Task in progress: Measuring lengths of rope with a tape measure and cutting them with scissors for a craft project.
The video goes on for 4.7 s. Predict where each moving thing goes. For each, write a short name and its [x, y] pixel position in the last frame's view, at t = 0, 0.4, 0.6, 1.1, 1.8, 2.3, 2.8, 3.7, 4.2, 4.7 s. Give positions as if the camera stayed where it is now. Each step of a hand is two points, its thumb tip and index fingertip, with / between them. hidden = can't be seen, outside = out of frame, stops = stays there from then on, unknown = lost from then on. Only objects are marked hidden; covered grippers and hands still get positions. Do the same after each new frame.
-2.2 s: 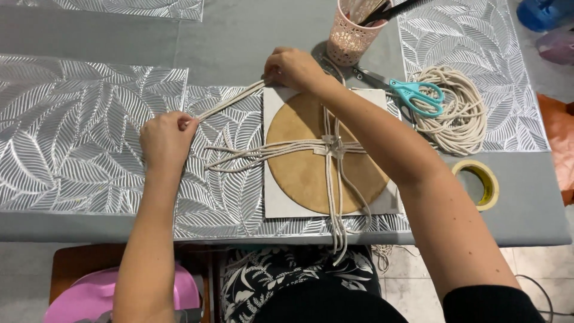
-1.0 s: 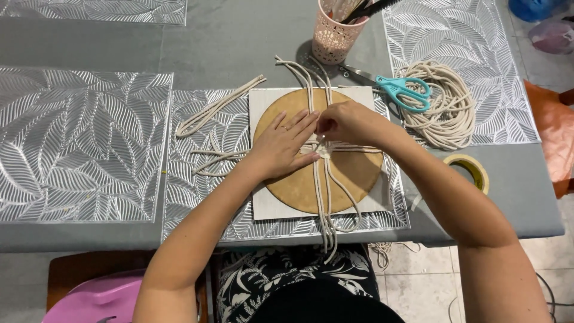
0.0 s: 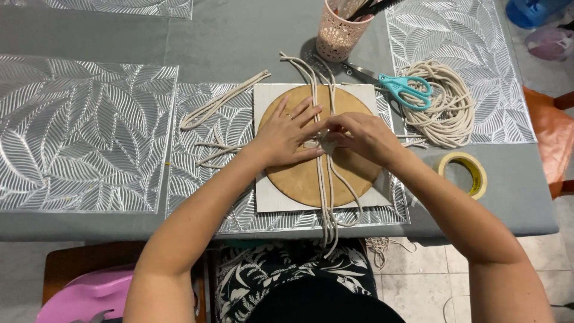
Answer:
small piece of masking tape: hidden hidden [328, 139] [333, 160] [354, 122] [349, 119] [344, 116] [347, 122] hidden hidden
left hand: [324, 153]/[332, 120] [327, 166]/[341, 121] [326, 168]/[342, 122] [328, 165]/[342, 122] [319, 159]/[316, 128] [324, 156]/[336, 125] [329, 148]/[327, 142] [324, 146]/[327, 139] [303, 155]/[306, 148] [296, 163]/[299, 154]
right hand: [334, 137]/[328, 124] [327, 143]/[325, 132] [330, 146]/[332, 140] [339, 167]/[338, 166] [345, 152]/[355, 119] [335, 148]/[336, 133] [337, 152]/[347, 117] [341, 148]/[349, 123] [336, 157]/[340, 128] [311, 153]/[295, 138]

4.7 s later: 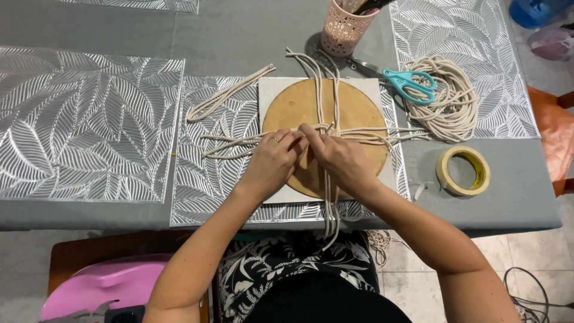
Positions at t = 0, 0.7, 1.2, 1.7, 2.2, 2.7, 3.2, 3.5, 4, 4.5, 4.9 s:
small piece of masking tape: hidden [364, 117] [365, 125] [377, 129] [388, 137] [520, 191] [490, 202] stops
small piece of masking tape: hidden [333, 138] [337, 140] [343, 144] [365, 146] [545, 189] [536, 197] [500, 193] stops
left hand: [302, 154]/[305, 145] [333, 148]/[330, 134] [329, 145]/[325, 143] [328, 151]/[327, 146] [326, 157]/[334, 144] [327, 154]/[337, 136] [328, 153]/[336, 132] [327, 154]/[334, 133] [331, 139]/[333, 123] [326, 137]/[321, 133] [327, 149]/[331, 141]
right hand: [318, 145]/[302, 129] [341, 143]/[369, 116] [345, 143]/[369, 122] [357, 146]/[382, 126] [371, 146]/[395, 132] [532, 188]/[552, 194] [534, 197]/[538, 195] [500, 198]/[518, 186] [520, 184]/[545, 182] [342, 147]/[348, 142] [334, 149]/[341, 144]

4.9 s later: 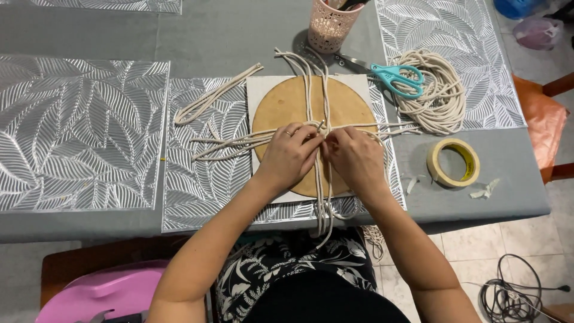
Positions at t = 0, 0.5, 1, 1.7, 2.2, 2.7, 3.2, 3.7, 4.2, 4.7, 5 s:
small piece of masking tape: [326, 141] [332, 141] [340, 141] [337, 148] [400, 171] [466, 195] stops
left hand: [317, 149]/[322, 140] [319, 149]/[321, 136] [318, 149]/[321, 140] [340, 158]/[342, 125] [339, 171]/[350, 133] [323, 147]/[302, 111] [337, 147]/[332, 98] [333, 143]/[336, 103] [313, 145]/[308, 126] [287, 136]/[286, 140] [285, 138]/[282, 135]
right hand: [324, 148]/[331, 142] [339, 151]/[338, 149] [340, 143]/[344, 141] [336, 151]/[338, 146] [467, 157]/[466, 154] [484, 188]/[487, 179] [327, 132]/[325, 126] [336, 139]/[334, 137] [335, 136]/[331, 129] [338, 144]/[337, 135] [344, 146]/[344, 138]

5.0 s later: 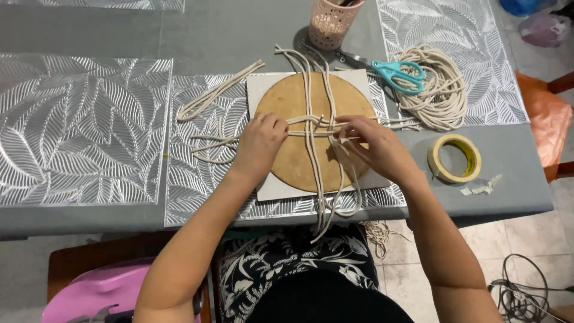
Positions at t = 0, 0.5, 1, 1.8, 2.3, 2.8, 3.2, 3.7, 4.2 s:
left hand: [285, 134]/[283, 131] [270, 139]/[268, 129] [292, 126]/[290, 121] [337, 111]/[329, 101] [335, 108]/[328, 98] [319, 102]/[313, 105] [328, 106]/[318, 101] [307, 152]/[312, 146] [314, 156]/[313, 159]
right hand: [344, 141]/[344, 133] [479, 186]/[502, 184] [424, 128]/[426, 121] [337, 158]/[340, 147] [334, 155]/[338, 148] [324, 154]/[330, 145] [320, 161]/[324, 148] [313, 100]/[305, 97] [317, 104]/[312, 101]

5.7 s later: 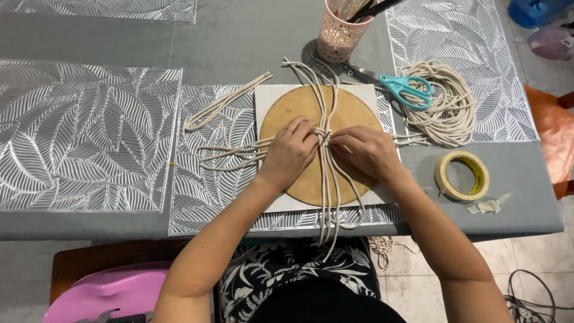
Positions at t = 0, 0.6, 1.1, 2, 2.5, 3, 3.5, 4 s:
left hand: [317, 143]/[314, 141] [320, 146]/[319, 140] [316, 149]/[320, 142] [332, 141]/[340, 115] [331, 143]/[341, 123] stops
right hand: [332, 144]/[332, 144] [335, 144]/[332, 141] [328, 141]/[324, 138] [337, 195]/[348, 179] [333, 217]/[336, 201] [335, 258]/[324, 251] [357, 198]/[361, 170] [315, 205]/[313, 176]

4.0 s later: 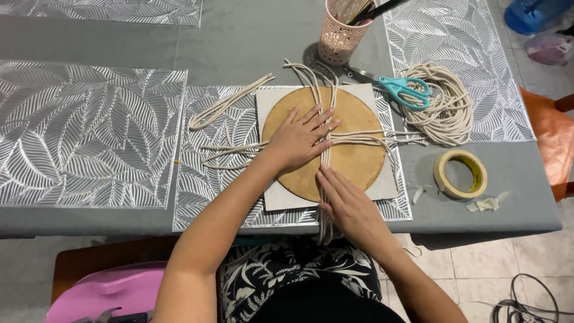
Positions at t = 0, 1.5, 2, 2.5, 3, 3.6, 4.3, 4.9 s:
folded bunch of cream cords: [230, 101] [230, 101] [230, 101] [230, 101] [217, 102] [248, 83] [319, 71] [334, 106]
left hand: [333, 144]/[338, 122] [333, 147]/[329, 129] [329, 183]/[325, 136] [263, 97]/[261, 84] [198, 121]/[194, 117] [240, 100]/[234, 95] [313, 91]/[311, 90] [322, 122]/[323, 123]
right hand: [317, 202]/[315, 173] [310, 91]/[293, 83] [340, 155]/[330, 143] [361, 137]/[354, 122] [383, 119]/[377, 107] [319, 88]/[312, 73] [311, 88]/[310, 86] [337, 118]/[337, 114]

